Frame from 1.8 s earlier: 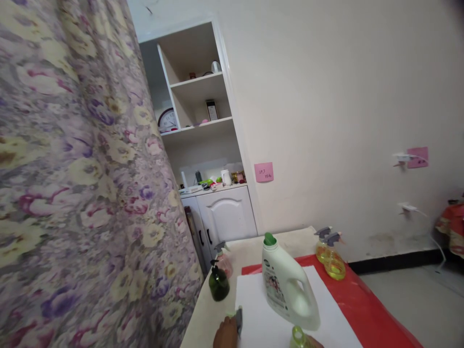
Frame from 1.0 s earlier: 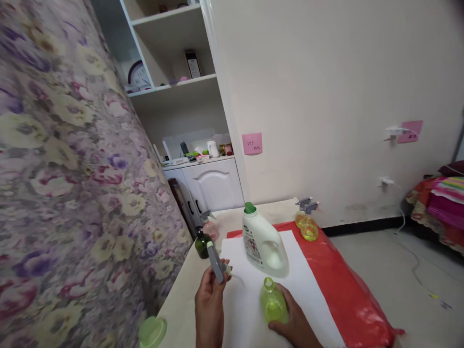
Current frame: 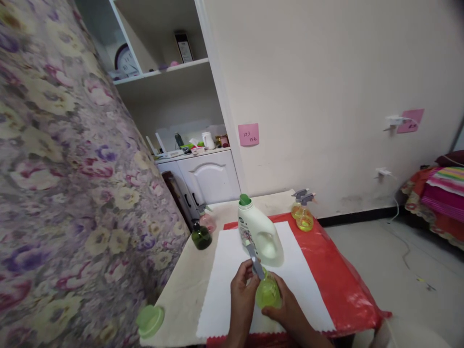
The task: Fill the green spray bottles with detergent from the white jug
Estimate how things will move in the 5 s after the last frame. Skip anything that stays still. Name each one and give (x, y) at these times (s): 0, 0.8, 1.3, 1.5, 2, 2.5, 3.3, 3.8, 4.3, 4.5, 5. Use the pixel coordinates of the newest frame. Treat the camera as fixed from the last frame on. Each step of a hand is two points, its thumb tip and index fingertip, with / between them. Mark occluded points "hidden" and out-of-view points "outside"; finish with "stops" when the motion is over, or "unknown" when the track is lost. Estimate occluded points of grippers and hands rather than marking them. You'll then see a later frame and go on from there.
left hand: (261, 271)/(259, 261) (265, 273)/(262, 263) (267, 274)/(262, 267) (265, 274)/(262, 263) (262, 274)/(263, 259) (267, 275)/(266, 265) stops

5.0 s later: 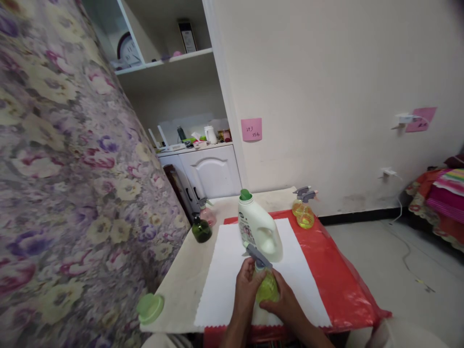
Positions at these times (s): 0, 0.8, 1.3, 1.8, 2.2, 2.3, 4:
right hand: (265, 304)/(268, 268) (264, 304)/(267, 267) (273, 273)/(270, 258) (260, 271)/(260, 270) (260, 271)/(263, 265) (260, 271)/(265, 264) (268, 297)/(268, 264)

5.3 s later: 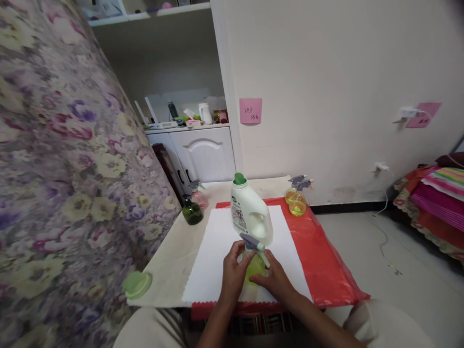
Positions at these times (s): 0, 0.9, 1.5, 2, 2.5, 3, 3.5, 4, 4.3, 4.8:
right hand: (251, 278)/(254, 249) (252, 279)/(253, 248) (254, 277)/(254, 247) (255, 249)/(247, 243) (252, 253)/(247, 241) (253, 252)/(248, 242) (253, 251)/(248, 243) (250, 251)/(247, 243) (252, 251)/(247, 242) (250, 254)/(248, 241)

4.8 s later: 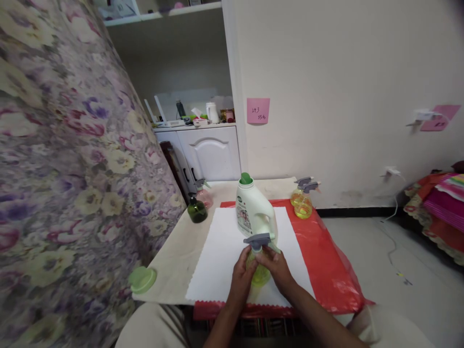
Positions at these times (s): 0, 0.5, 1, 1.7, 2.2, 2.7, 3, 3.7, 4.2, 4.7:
yellow-green spray bottle: (260, 272) (259, 273) (260, 273) (262, 269) (261, 268) (257, 265) (263, 264) (278, 267) (280, 264) hidden
grey trigger spray head: (258, 240) (259, 243) (258, 244) (261, 239) (259, 238) (257, 244) (260, 239) (277, 241) (280, 238) hidden
left hand: (256, 258)/(254, 245) (255, 260)/(254, 245) (255, 259)/(253, 245) (252, 257)/(250, 244) (253, 257)/(250, 244) (252, 267)/(248, 249) (261, 270)/(253, 248) (267, 273)/(266, 261) (260, 269)/(261, 261) (233, 258)/(233, 248)

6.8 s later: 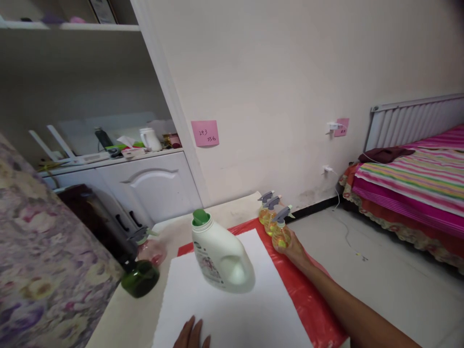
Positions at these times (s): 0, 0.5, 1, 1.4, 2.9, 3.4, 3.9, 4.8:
dark green pump bottle: (140, 277) (140, 277) (140, 277) (140, 277) (134, 286) outside outside outside

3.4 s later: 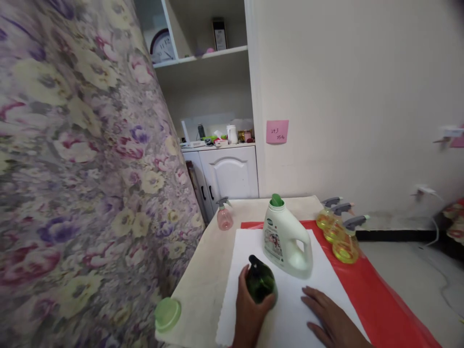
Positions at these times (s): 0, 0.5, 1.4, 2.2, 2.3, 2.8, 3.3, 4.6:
dark green pump bottle: (260, 282) (282, 297) (317, 346) (323, 346) (322, 345) (325, 345) outside (323, 345)
left hand: (267, 294)/(247, 266) (286, 310)/(268, 283) (302, 312)/(301, 293) (309, 315)/(301, 298) (309, 316)/(299, 295) (308, 316)/(300, 293) (314, 316)/(306, 295) (308, 312)/(301, 292)
right hand: (313, 325)/(303, 299) (296, 339)/(292, 288) outside/(299, 302) outside/(303, 304) outside/(304, 303) outside/(306, 307) outside/(307, 310) outside/(306, 302)

